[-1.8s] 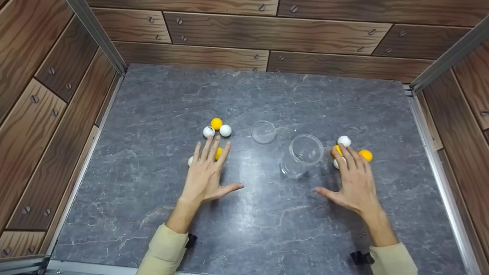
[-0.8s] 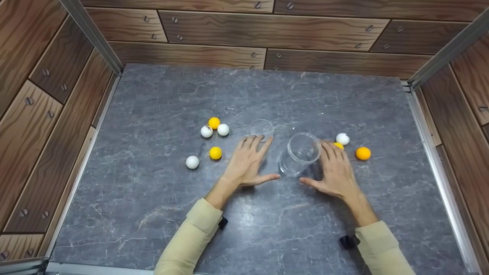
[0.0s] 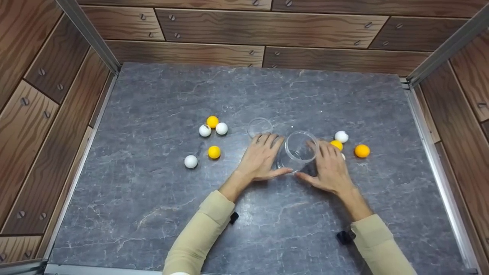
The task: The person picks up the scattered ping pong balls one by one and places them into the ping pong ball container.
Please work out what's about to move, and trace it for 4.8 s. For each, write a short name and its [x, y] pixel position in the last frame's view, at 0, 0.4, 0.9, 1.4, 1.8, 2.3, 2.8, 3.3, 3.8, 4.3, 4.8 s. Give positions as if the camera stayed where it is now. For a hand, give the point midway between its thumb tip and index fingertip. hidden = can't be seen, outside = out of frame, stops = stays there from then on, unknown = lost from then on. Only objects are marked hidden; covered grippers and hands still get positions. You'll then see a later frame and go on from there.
clear plastic cylindrical container: [297, 153] [294, 154] [287, 157] [279, 159] [274, 162] [270, 163] stops
left hand: [294, 157] [292, 158] [285, 160] [278, 163] [273, 165] [271, 168] stops
right hand: [308, 160] [304, 161] [298, 164] [290, 166] [286, 169] [281, 171] [283, 171] [301, 168] [321, 158] [340, 145] [349, 143]

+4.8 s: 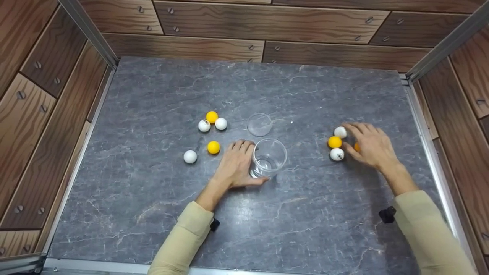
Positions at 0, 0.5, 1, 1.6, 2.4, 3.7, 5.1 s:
white ping pong ball: [340, 133] [340, 133] [340, 133] [342, 131] [344, 124] [316, 134] [276, 149]
right hand: [348, 138] [346, 138] [345, 137] [347, 136] [349, 130] [322, 139] [284, 153]

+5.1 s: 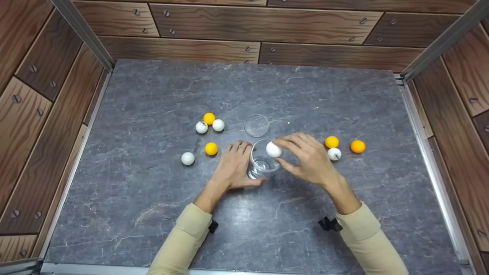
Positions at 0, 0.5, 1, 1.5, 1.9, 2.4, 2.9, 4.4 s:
white ping pong ball: [274, 150] [270, 151] [259, 167] stops
right hand: [281, 154] [276, 156] [275, 155] [275, 156] [278, 158] [294, 157] [313, 154] [337, 156]

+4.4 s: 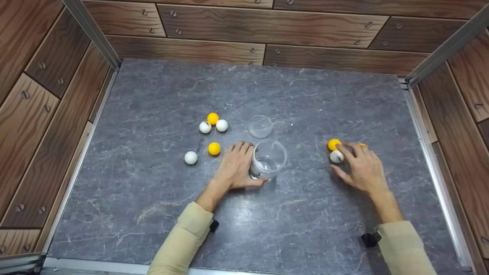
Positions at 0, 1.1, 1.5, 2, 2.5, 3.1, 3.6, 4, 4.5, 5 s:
white ping pong ball with black logo: [337, 157] [336, 157] [336, 157] [336, 158] [335, 158] [334, 157] [329, 156] [322, 154] [311, 150] [299, 146]
right hand: [339, 159] [340, 160] [340, 161] [341, 161] [340, 161] [338, 161] [334, 161] [327, 158] [317, 154] [304, 150]

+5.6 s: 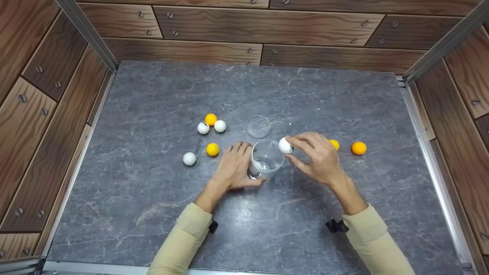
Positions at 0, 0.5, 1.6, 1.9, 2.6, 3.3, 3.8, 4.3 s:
white ping pong ball with black logo: [286, 145] [275, 149] [266, 163] stops
right hand: [292, 149] [281, 154] [273, 155] [273, 155] [277, 155] [295, 150] [310, 147] [324, 146]

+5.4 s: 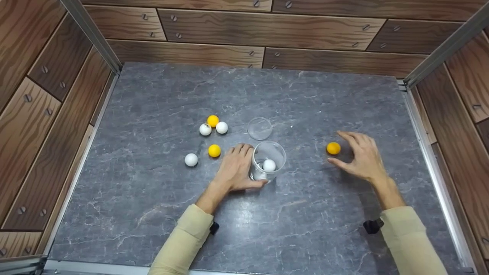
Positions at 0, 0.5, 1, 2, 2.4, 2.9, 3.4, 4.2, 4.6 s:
orange ping pong ball: [333, 148] [333, 148] [333, 148] [332, 148] [328, 147] [320, 145] [311, 143] [298, 143] [293, 143]
right hand: [338, 150] [338, 151] [336, 151] [335, 152] [331, 151] [323, 149] [315, 148] [302, 147] [298, 148]

